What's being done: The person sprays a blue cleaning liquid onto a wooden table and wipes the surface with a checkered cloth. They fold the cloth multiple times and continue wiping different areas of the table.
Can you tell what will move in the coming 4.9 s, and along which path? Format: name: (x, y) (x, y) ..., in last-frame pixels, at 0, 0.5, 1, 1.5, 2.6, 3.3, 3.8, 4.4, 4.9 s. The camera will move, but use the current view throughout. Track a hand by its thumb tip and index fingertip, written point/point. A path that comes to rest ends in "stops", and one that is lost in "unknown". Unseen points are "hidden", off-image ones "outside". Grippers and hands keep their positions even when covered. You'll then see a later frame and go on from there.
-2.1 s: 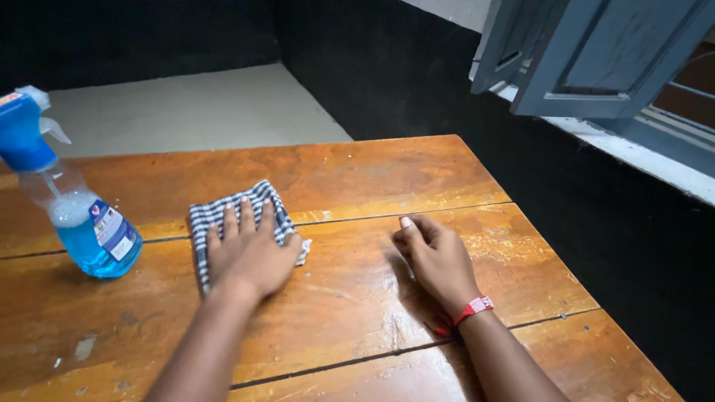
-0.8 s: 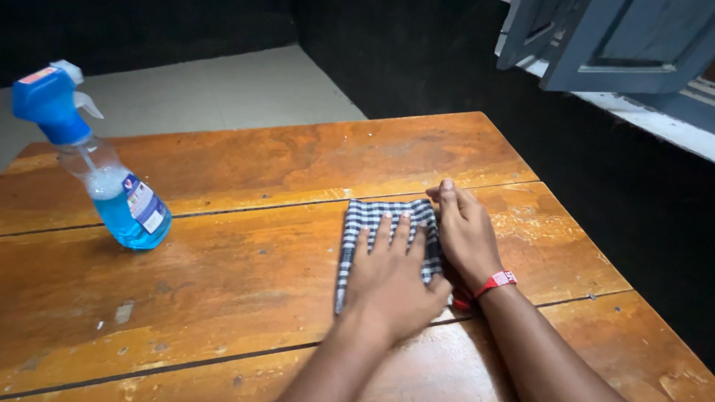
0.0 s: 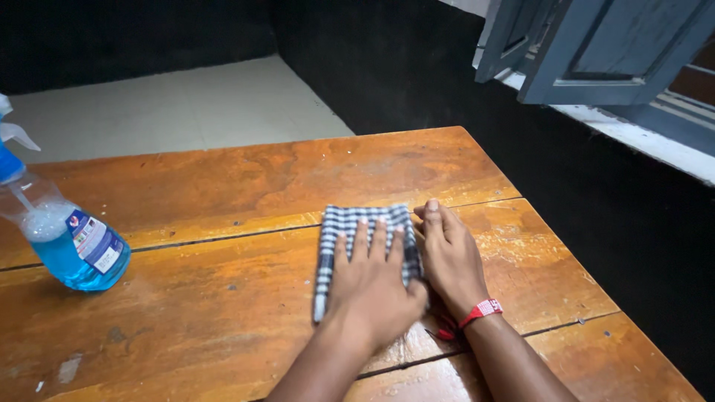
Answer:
checkered cloth: (366, 257) (290, 213) (378, 251) (311, 199) (334, 193) (367, 267) (400, 157) (301, 171) (323, 292)
left hand: (416, 282)/(393, 226) (339, 222)/(313, 186) (425, 285)/(404, 228) (354, 207)/(332, 174) (381, 203)/(354, 168) (403, 293)/(393, 246) (433, 162)/(426, 138) (341, 176)/(325, 152) (355, 303)/(342, 256)
right hand: (431, 203)/(417, 213) (433, 204)/(415, 218) (426, 204)/(415, 208) (398, 226)/(403, 226) (413, 209)/(410, 220) (428, 207)/(424, 217) (435, 206)/(438, 198) (436, 195)/(431, 203) (430, 200)/(426, 205)

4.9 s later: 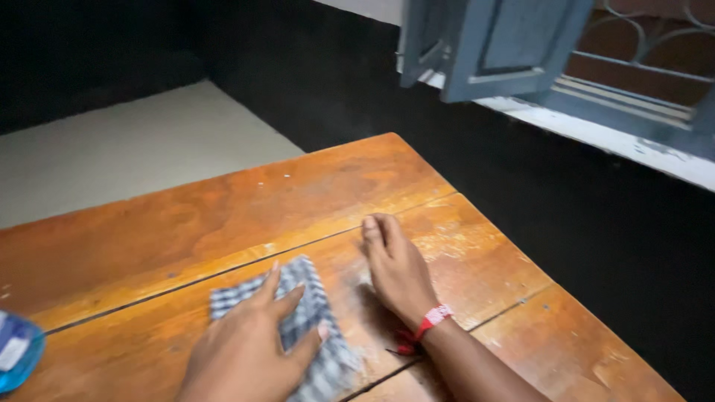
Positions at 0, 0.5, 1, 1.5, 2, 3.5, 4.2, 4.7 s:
checkered cloth: (279, 329) (286, 345) (408, 246) (264, 235) (271, 196) (461, 236) (434, 269) (400, 314)
left hand: (313, 334)/(295, 288) (187, 263)/(199, 270) (185, 272)/(199, 287) (191, 270)/(202, 284) (193, 274)/(202, 285) (196, 272)/(202, 281) (232, 287)/(228, 269) (252, 322)/(228, 285)
right hand: (368, 222)/(368, 224) (298, 294)/(306, 266) (372, 252)/(384, 216) (216, 244)/(232, 204) (229, 194)/(242, 171) (420, 225)/(432, 200) (390, 264)/(406, 233) (348, 313)/(369, 264)

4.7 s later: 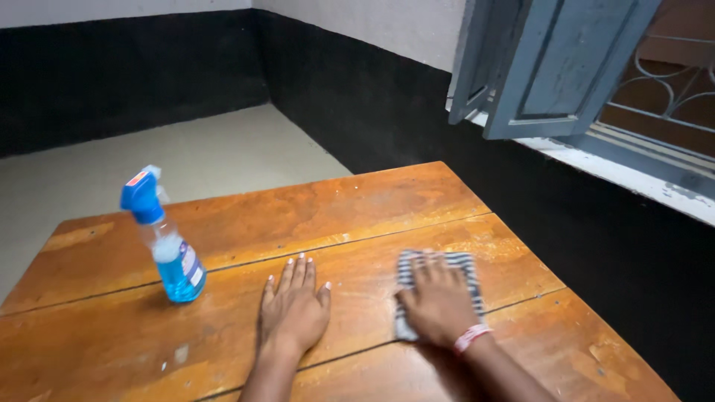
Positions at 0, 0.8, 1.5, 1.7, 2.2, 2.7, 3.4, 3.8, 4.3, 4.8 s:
checkered cloth: (438, 295) (497, 311) (493, 310) (471, 306) (412, 378) (402, 335) (461, 301) (513, 329) (401, 398) (467, 313)
left hand: (326, 287)/(307, 260) (289, 323)/(258, 290) (291, 326)/(260, 293) (290, 328)/(260, 295) (288, 327)/(261, 294) (287, 328)/(261, 297) (285, 328)/(260, 297) (286, 327)/(263, 297) (281, 322)/(258, 300) (264, 318)/(260, 298)
right hand: (398, 288)/(415, 256) (458, 297)/(464, 267) (454, 303)/(459, 270) (428, 298)/(440, 262) (391, 376)/(382, 338) (366, 333)/(371, 305) (420, 292)/(430, 260) (483, 318)/(482, 287) outside/(365, 351) (424, 301)/(429, 266)

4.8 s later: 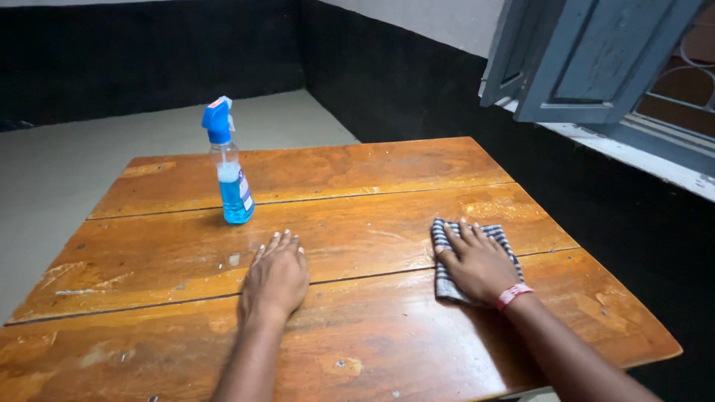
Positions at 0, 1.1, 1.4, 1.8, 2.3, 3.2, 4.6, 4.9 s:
checkered cloth: (475, 262) (364, 317) (367, 342) (349, 345) (377, 290) (338, 220) (394, 275) (394, 266)
blue spray bottle: (228, 165) (228, 165) (228, 165) (228, 165) (228, 165) (233, 174) (215, 256) (193, 243)
left hand: (297, 250)/(293, 237) (297, 258)/(292, 244) (294, 256)/(292, 249) (294, 251)/(294, 246) (297, 251)/(286, 235) (253, 205)/(231, 195) (264, 229)/(258, 229) (236, 207)/(224, 223)
right hand: (437, 248)/(444, 222) (328, 322)/(329, 279) (345, 360)/(321, 319) (314, 369)/(296, 332) (336, 287)/(340, 248) (308, 216)/(309, 189) (360, 268)/(359, 240) (361, 259)/(362, 229)

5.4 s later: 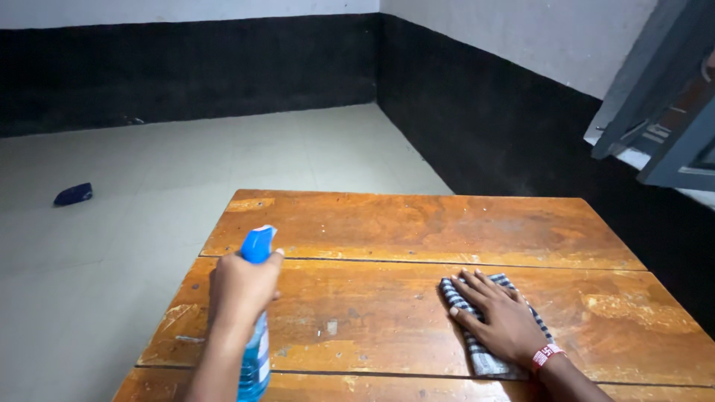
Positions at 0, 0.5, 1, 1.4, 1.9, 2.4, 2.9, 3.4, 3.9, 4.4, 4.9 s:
checkered cloth: (495, 324) (494, 323) (493, 340) (480, 305) (479, 226) (434, 233) (376, 303) (362, 232) (333, 225) (313, 289) (320, 200)
blue spray bottle: (255, 315) (184, 343) (256, 321) (234, 252) (223, 255) (229, 243) (212, 223) (216, 216) (212, 214) (203, 216) (210, 217)
left hand: (279, 253)/(270, 273) (212, 278)/(197, 298) (286, 267)/(276, 280) (239, 217)/(222, 215) (237, 249)/(209, 241) (252, 240)/(228, 240) (240, 240)/(219, 240) (242, 236)/(228, 237) (240, 234)/(222, 231) (229, 234)/(212, 235) (236, 234)/(222, 233)
right hand: (453, 311)/(455, 275) (452, 310)/(455, 275) (455, 348)/(442, 313) (447, 313)/(438, 285) (451, 214)/(450, 196) (406, 229)/(405, 206) (349, 329)/(325, 311) (334, 226)/(324, 207) (304, 221)/(305, 203) (285, 307)/(261, 292) (296, 191)/(292, 176)

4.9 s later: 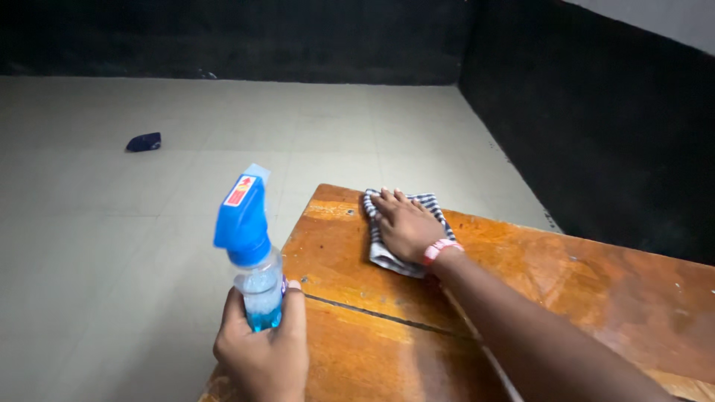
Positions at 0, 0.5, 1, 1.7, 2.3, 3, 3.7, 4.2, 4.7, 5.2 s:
checkered cloth: (408, 231) (328, 260) (391, 226) (390, 348) (582, 314) outside outside (663, 311) (514, 295) outside
blue spray bottle: (256, 265) (257, 277) (268, 273) (244, 279) (284, 263) (295, 265) (289, 276) (283, 261) (255, 262) (162, 262)
left hand: (291, 286)/(270, 278) (293, 288)/(263, 277) (296, 292)/(268, 278) (274, 292)/(246, 288) (314, 288)/(294, 278) (324, 293)/(305, 282) (326, 301)/(308, 280) (324, 291)/(301, 282) (304, 276)/(270, 266) (223, 275)/(185, 262)
right hand: (376, 213)/(371, 189) (285, 257)/(277, 236) (356, 207)/(362, 188) (349, 368)/(333, 319) (529, 283)/(542, 257) (594, 345)/(550, 322) outside (619, 267)/(605, 248) (467, 266)/(471, 247) outside/(315, 365)

